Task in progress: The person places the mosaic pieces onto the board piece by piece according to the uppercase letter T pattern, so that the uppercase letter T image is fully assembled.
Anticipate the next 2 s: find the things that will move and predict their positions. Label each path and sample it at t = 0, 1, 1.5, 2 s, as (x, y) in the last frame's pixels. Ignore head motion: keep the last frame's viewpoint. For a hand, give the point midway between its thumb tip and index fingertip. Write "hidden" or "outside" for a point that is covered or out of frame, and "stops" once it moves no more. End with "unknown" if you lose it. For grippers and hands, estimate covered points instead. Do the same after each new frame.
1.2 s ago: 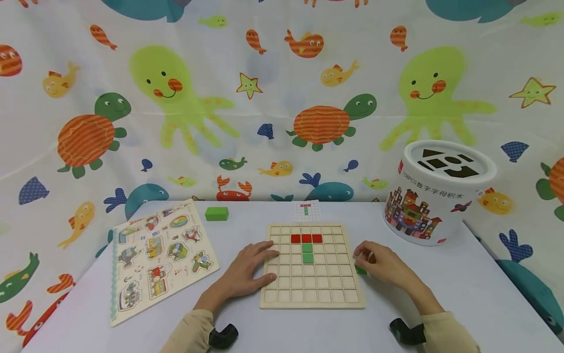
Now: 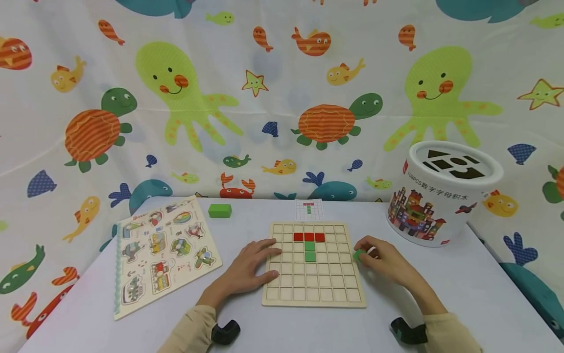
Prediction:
green square mosaic tile: (358, 255) (328, 260) (316, 264) (313, 268)
right hand: (353, 254) (326, 259) (316, 263) (311, 266)

